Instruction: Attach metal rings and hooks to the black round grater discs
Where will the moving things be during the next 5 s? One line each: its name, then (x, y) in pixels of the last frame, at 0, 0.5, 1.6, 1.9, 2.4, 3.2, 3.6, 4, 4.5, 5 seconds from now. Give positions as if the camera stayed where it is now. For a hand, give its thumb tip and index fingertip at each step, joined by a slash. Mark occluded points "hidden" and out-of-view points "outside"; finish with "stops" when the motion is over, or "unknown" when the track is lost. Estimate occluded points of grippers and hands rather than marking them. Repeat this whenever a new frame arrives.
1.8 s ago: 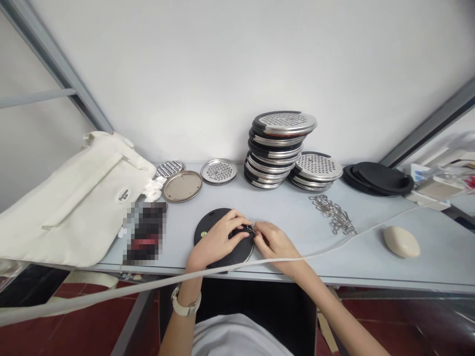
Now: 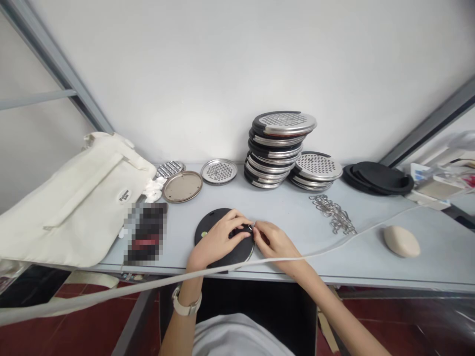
left hand: (249, 232)/(258, 225) (249, 232)/(258, 229) (248, 233)/(255, 223) (249, 233)/(254, 228) (248, 230)/(255, 225) (245, 224)/(250, 230) (245, 223)/(248, 228) (250, 234)/(252, 224) (249, 233)/(255, 227) (249, 233)/(255, 228)

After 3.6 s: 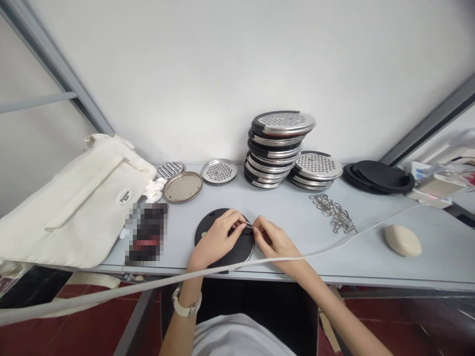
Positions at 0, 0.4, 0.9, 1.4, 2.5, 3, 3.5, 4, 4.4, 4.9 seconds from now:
left hand: (244, 223)/(248, 228) (250, 234)/(252, 224) (249, 233)/(255, 227) (249, 233)/(255, 228) (251, 235)/(256, 230) (250, 236)/(253, 238) (244, 231)/(246, 234) (244, 224)/(247, 225) (247, 235)/(252, 222) (248, 233)/(258, 224)
right hand: (256, 231)/(257, 235) (256, 231)/(259, 239) (256, 232)/(259, 241) (255, 231)/(254, 232) (252, 231)/(255, 224) (250, 236)/(252, 234) (252, 236)/(252, 238) (254, 233)/(256, 237) (258, 235)/(259, 238) (258, 231)/(260, 238)

